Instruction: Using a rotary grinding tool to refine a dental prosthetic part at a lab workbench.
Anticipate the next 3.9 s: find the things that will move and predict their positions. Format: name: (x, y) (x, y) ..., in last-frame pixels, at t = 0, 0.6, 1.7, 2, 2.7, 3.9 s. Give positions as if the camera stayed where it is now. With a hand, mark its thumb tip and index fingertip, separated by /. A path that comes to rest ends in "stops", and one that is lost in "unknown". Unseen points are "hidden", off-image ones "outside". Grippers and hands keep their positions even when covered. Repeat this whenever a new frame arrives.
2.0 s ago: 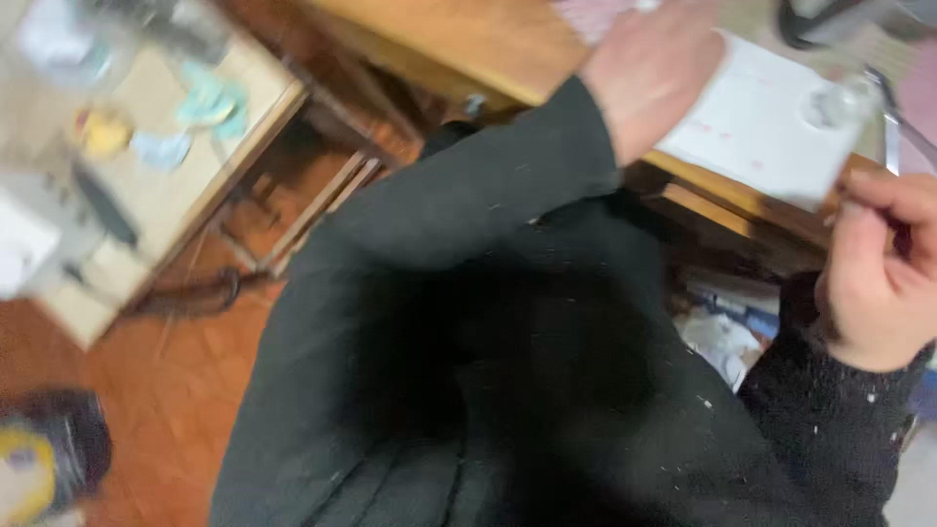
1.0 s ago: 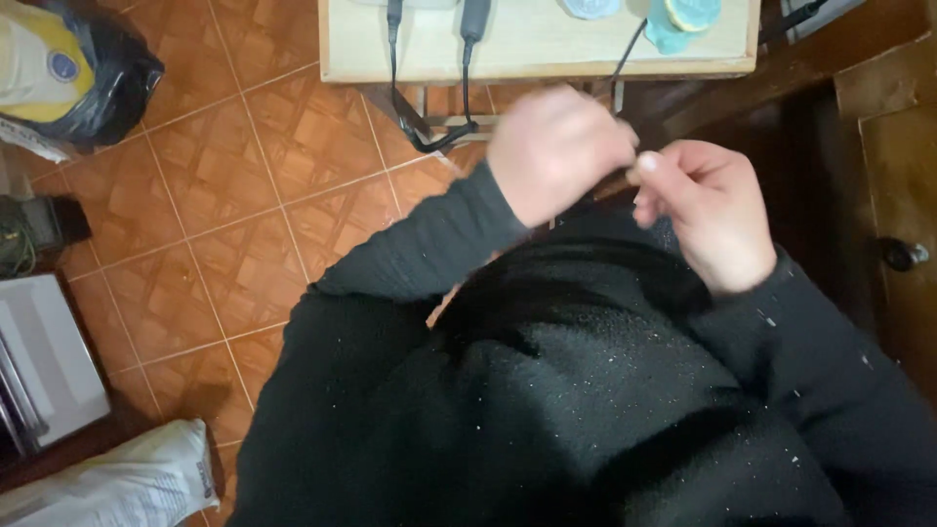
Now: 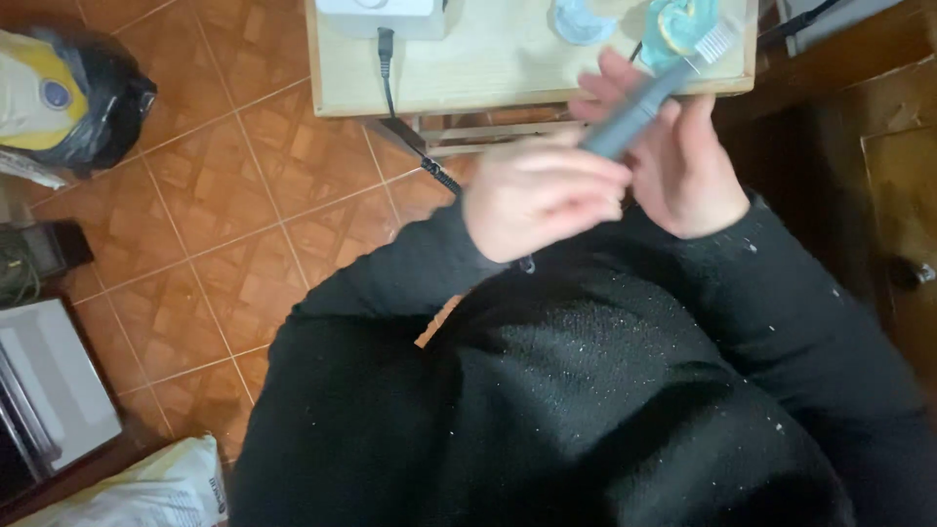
grey rotary grinding handpiece: (644, 107) (773, 116) (761, 177) (748, 173) (746, 178) (713, 206)
small ivory prosthetic tooth: hidden hidden (684, 155) (683, 158) (683, 157) (704, 194)
left hand: (612, 212)/(618, 184) (440, 43)/(429, 47) (678, 160)/(695, 140) (679, 165)/(693, 145) (676, 159)/(685, 140) (698, 192)/(700, 188)
right hand: (680, 105)/(597, 78) (728, 100)/(722, 81) (703, 156)/(689, 165) (691, 158)/(686, 167) (705, 182)/(717, 145) (665, 206)/(682, 209)

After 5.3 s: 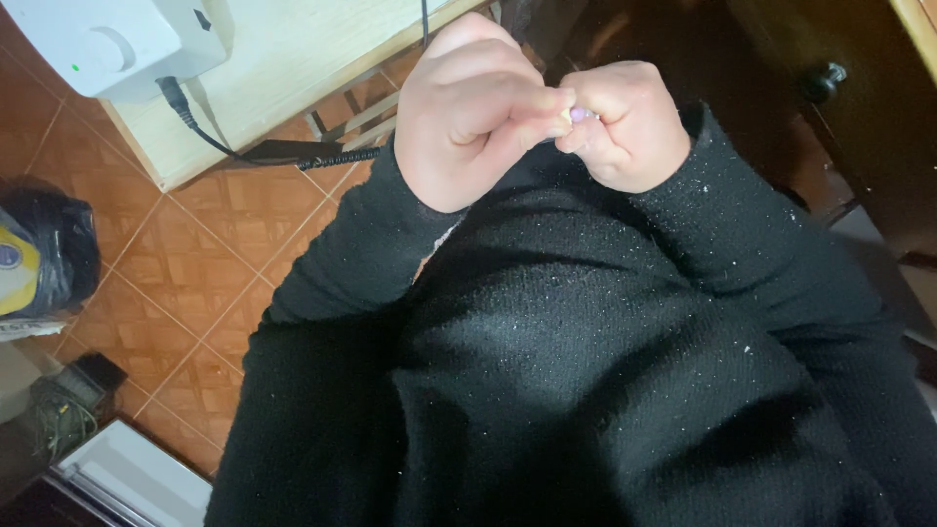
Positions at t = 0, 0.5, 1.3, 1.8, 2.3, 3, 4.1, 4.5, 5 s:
grey rotary grinding handpiece: (591, 116) (589, 120) (589, 120) (585, 119) (586, 123) (587, 120) (679, 78) (674, 77) (671, 65)
small ivory prosthetic tooth: (565, 114) (563, 123) (559, 130) (555, 129) (561, 131) (557, 124) (621, 87) (623, 64) (609, 84)
left hand: (561, 121)/(562, 108) (559, 125)/(558, 108) (545, 133)/(555, 113) (542, 135)/(541, 123) (545, 132)/(549, 117) (543, 129)/(549, 110) (612, 100)/(623, 78) (615, 93)/(634, 55) (606, 92)/(615, 56)
right hand: (547, 135)/(566, 132) (540, 144)/(585, 129) (538, 160)/(595, 126) (535, 153)/(598, 123) (538, 147)/(583, 129) (540, 137)/(573, 131) (622, 84)/(619, 90) (616, 66)/(609, 79) (621, 72)/(616, 83)

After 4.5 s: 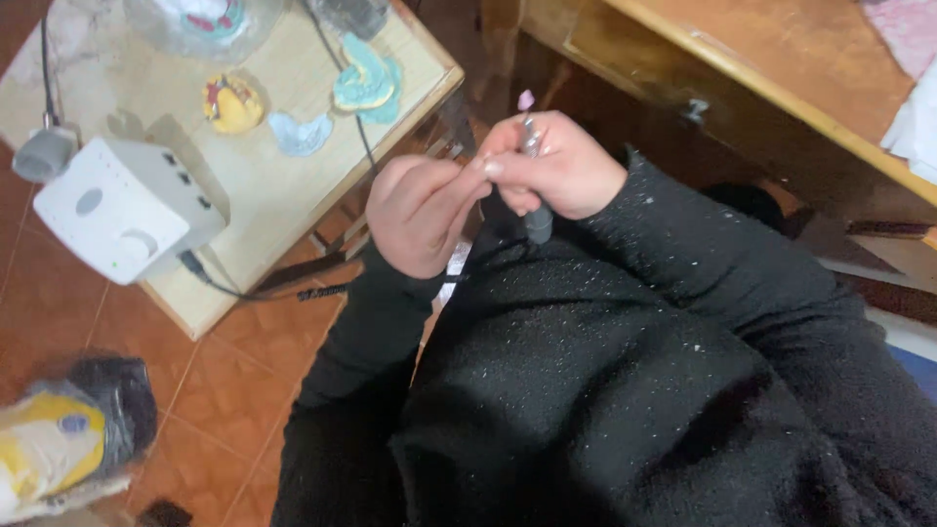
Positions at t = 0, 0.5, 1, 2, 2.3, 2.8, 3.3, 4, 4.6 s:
grey rotary grinding handpiece: (533, 164) (523, 159) (524, 166) (528, 206) (524, 207) (524, 206) (522, 205) (519, 197) (533, 163)
small ivory prosthetic tooth: (488, 167) (480, 184) (488, 197) (491, 214) (487, 214) (489, 212) (490, 210) (488, 208) (474, 191)
left hand: (488, 189)/(484, 165) (479, 191)/(471, 169) (482, 203)/(475, 186) (490, 219)/(486, 202) (487, 220)/(477, 206) (486, 215)/(477, 204) (486, 215)/(477, 205) (476, 211)/(478, 202) (455, 195)/(463, 181)
right hand: (487, 167)/(485, 177) (488, 173)/(490, 179) (496, 189)/(500, 195) (483, 220)/(498, 203) (489, 229)/(484, 207) (489, 228)/(484, 205) (486, 225)/(494, 206) (493, 227)/(508, 201) (490, 178)/(487, 188)

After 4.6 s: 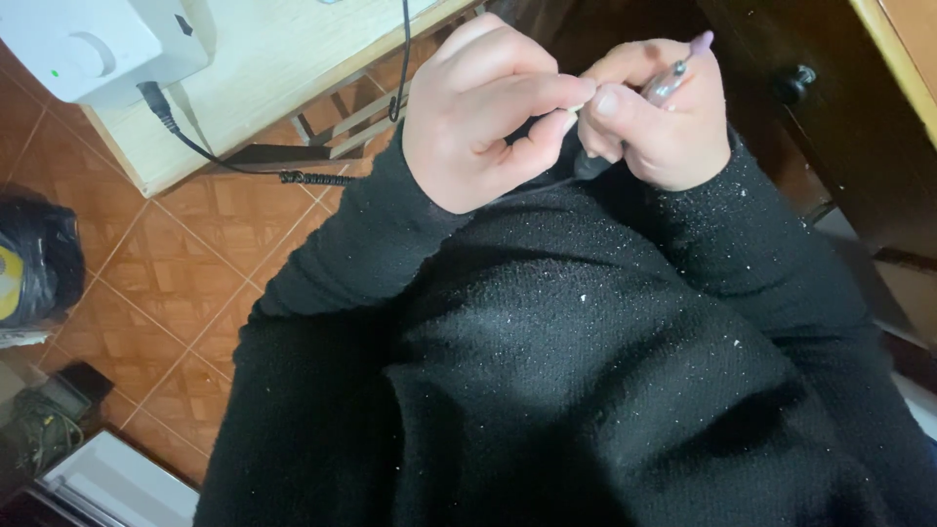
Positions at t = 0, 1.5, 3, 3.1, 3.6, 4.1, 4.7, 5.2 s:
grey rotary grinding handpiece: (657, 91) (616, 133) (612, 146) (611, 146) (613, 144) (617, 134) stops
small ivory prosthetic tooth: (575, 108) (595, 139) stops
left hand: (554, 106)/(578, 89) (589, 146)/(605, 119) (585, 153)/(595, 134) (586, 156)/(597, 137) (589, 148)/(598, 133) stops
right hand: (598, 97)/(584, 110) (565, 157)/(597, 133) (578, 166)/(549, 137) (580, 175)/(548, 136) (577, 158)/(557, 138) (575, 167)/(580, 134) (563, 164)/(588, 140) (567, 159)/(604, 135)

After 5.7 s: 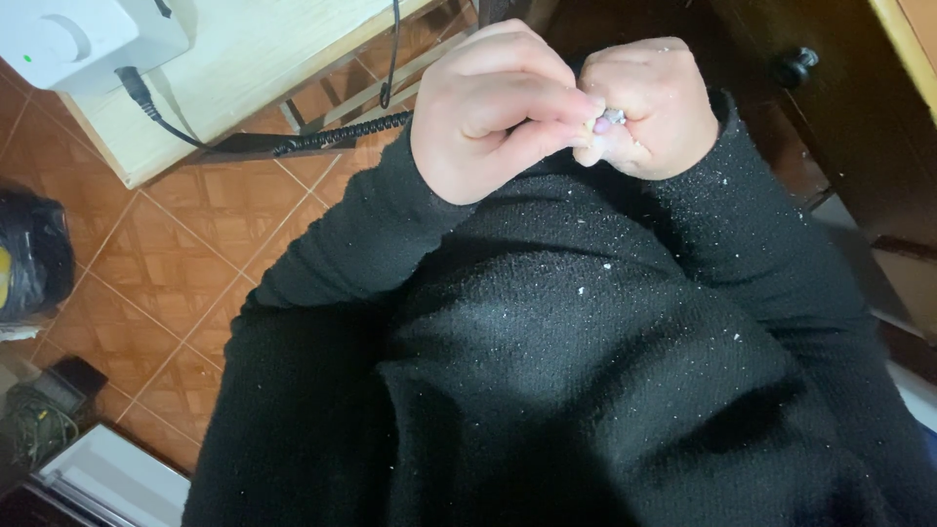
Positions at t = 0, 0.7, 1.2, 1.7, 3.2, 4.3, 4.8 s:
grey rotary grinding handpiece: (613, 117) (599, 119) (599, 121) (602, 115) (614, 110) (604, 122) (667, 102)
small ivory prosthetic tooth: (590, 124) (584, 125) (583, 123) (584, 122) (588, 120) (584, 126) (574, 111)
left hand: (580, 126)/(584, 109) (576, 133)/(583, 113) (576, 128)/(580, 112) (576, 126)/(580, 110) (578, 125)/(589, 104) (574, 135)/(579, 115) (568, 123)/(563, 101)
right hand: (561, 155)/(600, 119) (569, 152)/(547, 137) (569, 144)/(574, 138) (557, 135)/(576, 131) (566, 148)/(605, 108) (568, 150)/(578, 124) (589, 103)/(588, 109)

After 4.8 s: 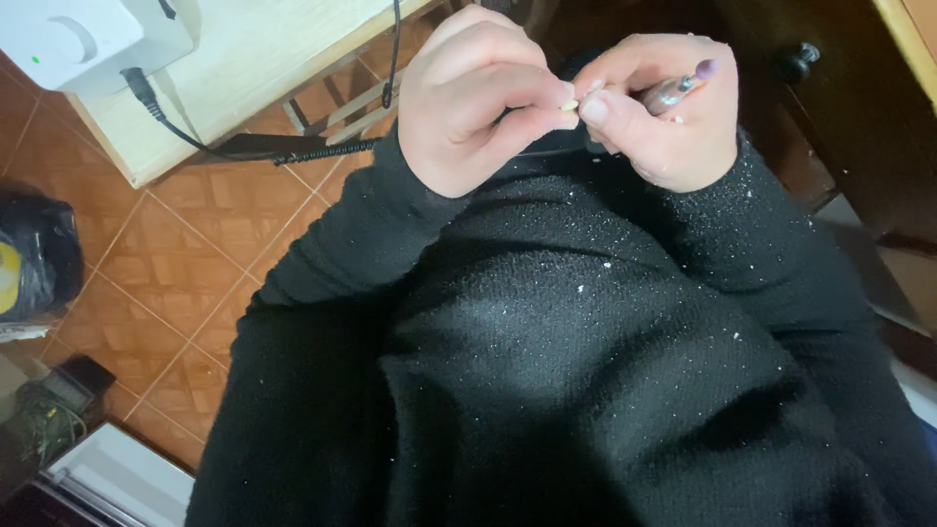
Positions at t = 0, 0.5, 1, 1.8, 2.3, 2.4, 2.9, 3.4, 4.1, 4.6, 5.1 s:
grey rotary grinding handpiece: (663, 97) (635, 52) (662, 20) (448, 2) outside outside outside stops
left hand: (564, 117)/(559, 94) (536, 83)/(521, 67) outside (458, 106)/(450, 94) outside outside outside (886, 278)/(895, 254) outside outside outside
right hand: (585, 97)/(584, 104) (573, 73)/(580, 82) (590, 35)/(609, 51) outside (501, 128)/(479, 40) (497, 165)/(471, 111) (687, 126)/(700, 129) outside outside outside outside

